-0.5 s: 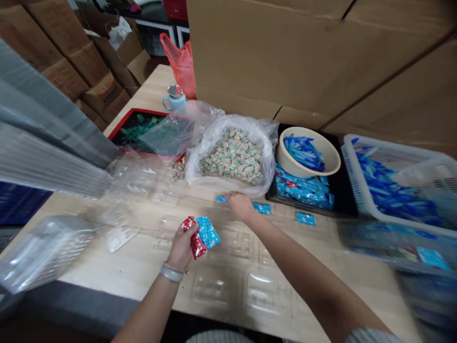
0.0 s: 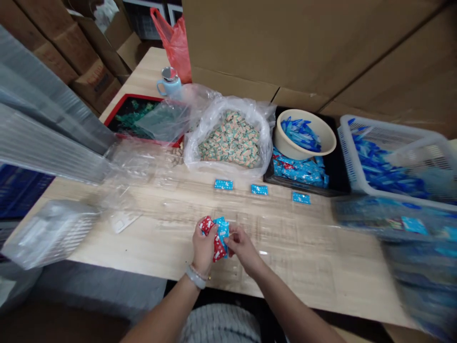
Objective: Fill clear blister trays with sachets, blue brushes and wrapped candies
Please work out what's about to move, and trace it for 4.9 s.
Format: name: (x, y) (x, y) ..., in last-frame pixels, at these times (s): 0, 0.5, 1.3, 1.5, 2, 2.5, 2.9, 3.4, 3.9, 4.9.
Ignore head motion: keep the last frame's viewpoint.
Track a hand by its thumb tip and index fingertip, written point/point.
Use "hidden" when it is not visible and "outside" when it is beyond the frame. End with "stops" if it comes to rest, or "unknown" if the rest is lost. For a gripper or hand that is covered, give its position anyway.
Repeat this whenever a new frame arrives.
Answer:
bunch of blue and red sachets: (216, 237) (184, 236) (154, 221) (142, 223) (154, 225) (245, 222) (275, 267) (318, 286) hidden hidden
red sachet: hidden hidden hidden hidden hidden (276, 234) (280, 222) stops
blue sachet: hidden hidden hidden hidden hidden hidden hidden hidden (311, 269) (301, 262)
left hand: (216, 225)/(208, 217) (187, 222)/(183, 219) (164, 213)/(160, 209) (149, 212)/(148, 206) (157, 215)/(156, 208) (254, 220)/(249, 215) (277, 258)/(277, 254) (326, 280)/(312, 263) (337, 281)/(331, 280) (278, 213)/(281, 197)
right hand: (225, 235)/(227, 232) (235, 218)/(233, 219) (210, 247)/(206, 244) (184, 234)/(178, 225) (214, 225)/(219, 212) (279, 237)/(276, 240) (289, 252)/(285, 250) (324, 287)/(311, 282) (371, 256)/(360, 253) (330, 218)/(327, 206)

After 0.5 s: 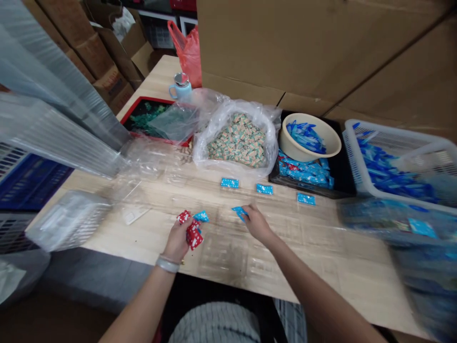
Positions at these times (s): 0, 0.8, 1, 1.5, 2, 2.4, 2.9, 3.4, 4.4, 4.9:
bunch of blue and red sachets: (193, 228) (166, 212) (155, 213) (166, 216) (252, 217) (281, 262) (324, 282) hidden hidden hidden
red sachet: hidden hidden hidden hidden (282, 232) (287, 221) stops
blue sachet: hidden hidden hidden hidden hidden hidden hidden (318, 270) (307, 262) (307, 262)
left hand: (197, 215)/(193, 211) (175, 205)/(172, 202) (162, 203)/(160, 198) (169, 207)/(167, 200) (260, 215)/(256, 211) (283, 253)/(283, 250) (332, 275)/(318, 260) (343, 280)/(337, 280) (284, 212)/(287, 196) (377, 169)/(380, 162)
right hand: (242, 214)/(239, 215) (217, 240)/(213, 238) (193, 227)/(187, 218) (221, 219)/(226, 208) (285, 233)/(281, 236) (295, 248)/(291, 246) (330, 282)/(316, 278) (379, 256)/(368, 253) (336, 217)/(334, 206) (402, 158)/(402, 150)

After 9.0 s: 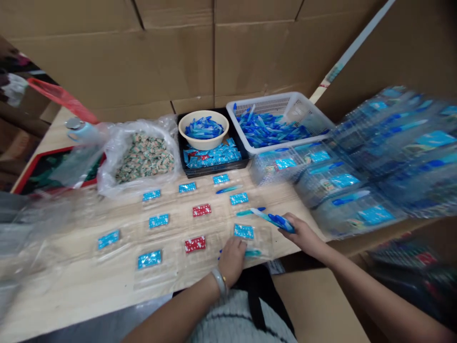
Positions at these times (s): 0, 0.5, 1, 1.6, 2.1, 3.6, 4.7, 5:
bunch of blue brushes: (275, 220) (239, 206) (196, 200) (209, 227) (177, 245) hidden hidden hidden
blue brush: hidden hidden hidden hidden hidden (99, 256) (119, 251) (119, 251)
left hand: (242, 252)/(247, 251) (206, 229)/(212, 219) (199, 271)/(206, 256) (200, 285)/(209, 274) (172, 254)/(178, 246) (90, 266)/(99, 256) (126, 279)/(128, 258) (157, 293)/(163, 267)
right hand: (280, 228)/(281, 229) (243, 212)/(242, 211) (203, 199)/(200, 197) (218, 226)/(216, 223) (182, 255)/(182, 251) (152, 242)/(148, 237) (169, 259)/(168, 240) (245, 241)/(259, 231)

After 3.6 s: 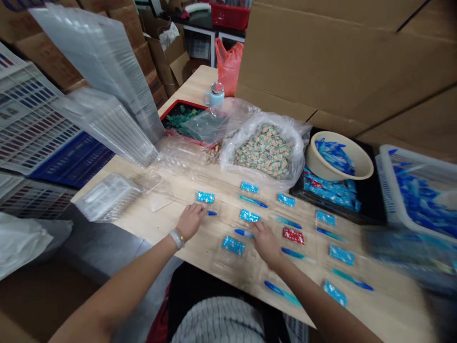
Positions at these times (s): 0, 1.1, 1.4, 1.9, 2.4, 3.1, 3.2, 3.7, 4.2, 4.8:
blue brush: (207, 212) (217, 218) stops
plastic bag of wrapped candies: (264, 152) (264, 152) (264, 152) (264, 152) (264, 152) (264, 152) (265, 141) stops
left hand: (202, 217)/(208, 213) (222, 249)/(231, 233) (247, 285)/(264, 268) outside/(361, 327) (251, 229)/(249, 212) (253, 162)/(255, 162) (256, 155)/(259, 154) (253, 155)/(254, 156) (252, 163)/(253, 162) (244, 172)/(245, 172)
right hand: (256, 235)/(249, 225) (266, 263)/(271, 245) (356, 311)/(379, 314) (368, 308)/(382, 301) (375, 269)/(378, 260) (266, 172)/(265, 168) (272, 161)/(269, 159) (268, 162)/(266, 158) (269, 166)/(266, 165) (269, 176)/(268, 178)

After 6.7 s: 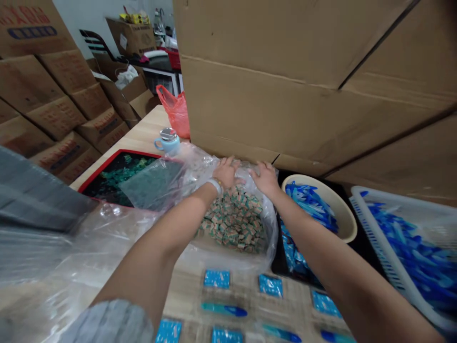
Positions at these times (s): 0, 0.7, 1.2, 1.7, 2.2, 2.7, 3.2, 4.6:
plastic bag of wrapped candies: (232, 215) (232, 219) (226, 219) (230, 204) stops
empty clear plastic bag: (154, 183) (143, 170) (148, 177) (158, 162) stops
left hand: (242, 176)/(238, 164) (235, 159)/(231, 162) (237, 138)/(232, 147) (240, 121)/(232, 135) (248, 179)/(247, 176) (223, 212)/(229, 201) (211, 217)/(212, 202) (221, 236)/(227, 230)
right hand: (252, 170)/(258, 163) (252, 168)/(253, 170) (265, 142)/(262, 151) (275, 117)/(269, 131) (253, 140)/(253, 148) (241, 208)/(239, 206) (236, 215)/(231, 212) (233, 239)/(230, 238)

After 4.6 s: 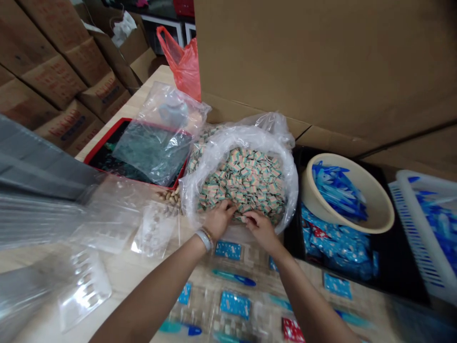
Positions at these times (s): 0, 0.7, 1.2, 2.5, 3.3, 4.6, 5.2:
handful of wrapped candies: (243, 218) (238, 206) (244, 205) (241, 207) (235, 208) (232, 207) (242, 199)
left hand: (233, 215)/(240, 209) (234, 205)/(236, 205) (228, 202)/(231, 202) (233, 212)/(236, 203) (231, 211)/(236, 200) (213, 193)/(217, 190) (219, 189)/(220, 189)
right hand: (246, 219)/(242, 218) (243, 210)/(243, 205) (243, 209)/(244, 206) (246, 208)/(240, 200) (239, 209)/(234, 207) (230, 209)/(224, 204) (242, 197)/(243, 195)

